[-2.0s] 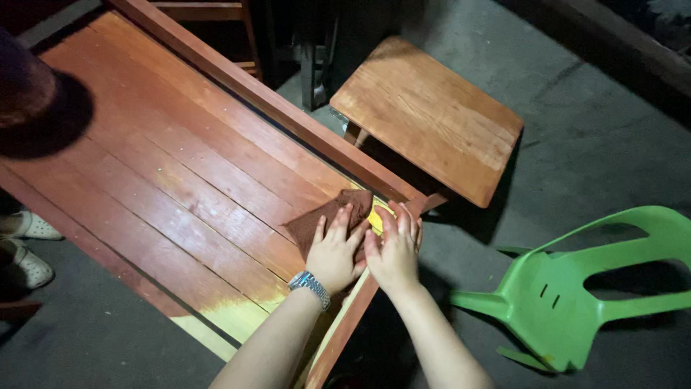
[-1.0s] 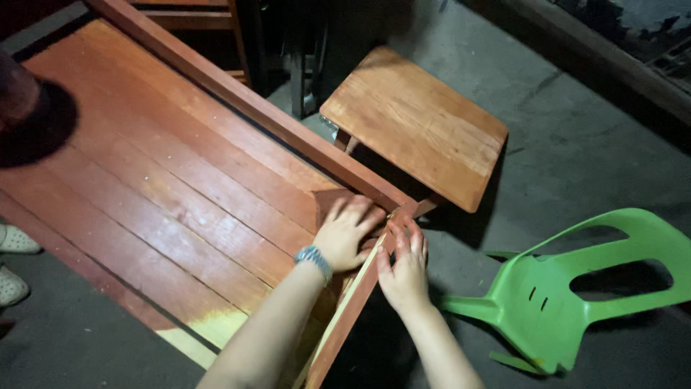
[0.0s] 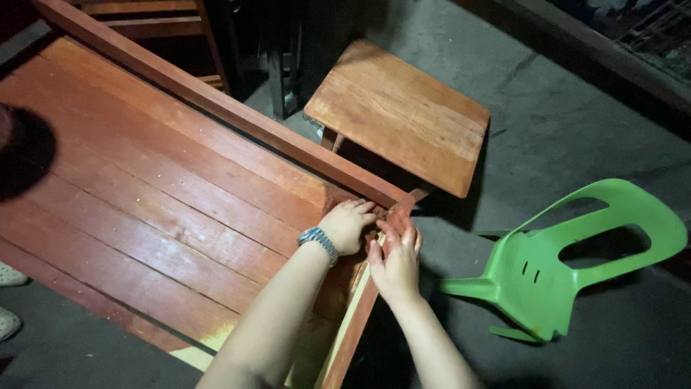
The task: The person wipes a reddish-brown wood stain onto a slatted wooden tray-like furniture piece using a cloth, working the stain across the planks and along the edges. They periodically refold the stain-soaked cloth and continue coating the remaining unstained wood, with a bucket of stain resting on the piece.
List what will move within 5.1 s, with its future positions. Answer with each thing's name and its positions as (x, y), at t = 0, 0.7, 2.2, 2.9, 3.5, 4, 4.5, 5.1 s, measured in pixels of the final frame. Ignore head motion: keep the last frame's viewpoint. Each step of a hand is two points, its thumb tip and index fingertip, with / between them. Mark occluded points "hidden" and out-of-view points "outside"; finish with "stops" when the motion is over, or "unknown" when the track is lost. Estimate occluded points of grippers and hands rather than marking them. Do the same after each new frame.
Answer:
brown stain-soaked cloth: (341, 201) (347, 235) (387, 220) (336, 213) (377, 192) (350, 222) (283, 238) (280, 166)
left hand: (365, 238)/(376, 215) (350, 273)/(364, 265) (401, 216)/(393, 213) (342, 198)/(343, 195) (384, 195)/(376, 200) (294, 214)/(315, 193) (233, 236)/(267, 209) (265, 159)/(277, 145)
right hand: (374, 244)/(381, 223) (379, 256)/(387, 237) (425, 239)/(426, 226) (411, 230)/(410, 218) (418, 245)/(413, 235) (411, 224)/(406, 203) (339, 204)/(338, 172) (306, 151)/(297, 122)

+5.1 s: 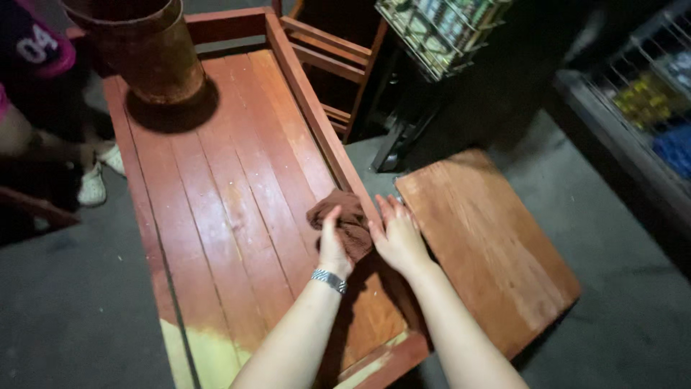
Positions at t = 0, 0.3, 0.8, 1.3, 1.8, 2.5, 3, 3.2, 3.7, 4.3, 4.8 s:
brown stain-soaked cloth: (344, 220) (335, 183) (308, 135) (346, 204) (342, 294) (380, 319) (394, 316) (370, 335) outside (412, 319) (427, 304)
left hand: (337, 209)/(354, 203) (340, 174)/(335, 174) (307, 124)/(311, 133) (346, 200)/(359, 204) (334, 271)/(361, 277) (272, 316)/(285, 299) (274, 340)/(287, 322) (270, 342)/(283, 327) (280, 336)/(292, 321) (280, 355)/(290, 334) (310, 364)/(314, 340)
right hand: (373, 223)/(381, 195) (365, 223)/(375, 194) (361, 225)/(373, 192) (368, 216)/(374, 192) (370, 267)/(378, 234) (395, 318)/(395, 313) (381, 341)/(403, 315) (353, 357)/(381, 336) outside/(312, 382) (408, 336)/(432, 312) (422, 323)/(441, 303)

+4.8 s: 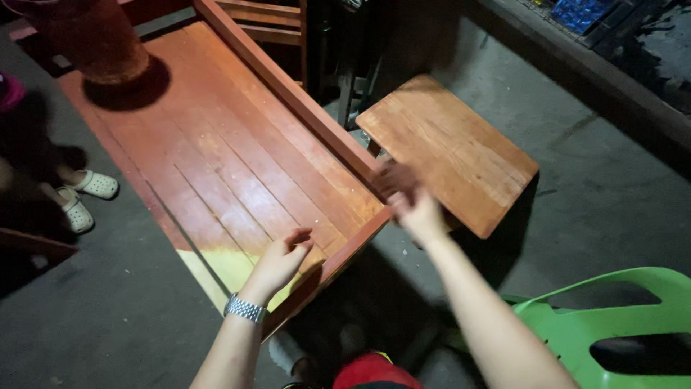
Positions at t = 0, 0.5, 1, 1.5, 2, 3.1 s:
brown stain-soaked cloth: (395, 182) (374, 183) (397, 192) (316, 270) (363, 210) (361, 224)
left hand: (309, 243)/(310, 232) (321, 243)/(320, 231) (280, 265)/(280, 253) (260, 276)/(265, 264) (268, 285)/(274, 273) (261, 273)/(267, 261)
right hand: (395, 196)/(406, 179) (371, 192)/(381, 158) (390, 199)/(418, 201) (297, 279)/(338, 270) (358, 211)/(399, 212) (342, 234)/(377, 213)

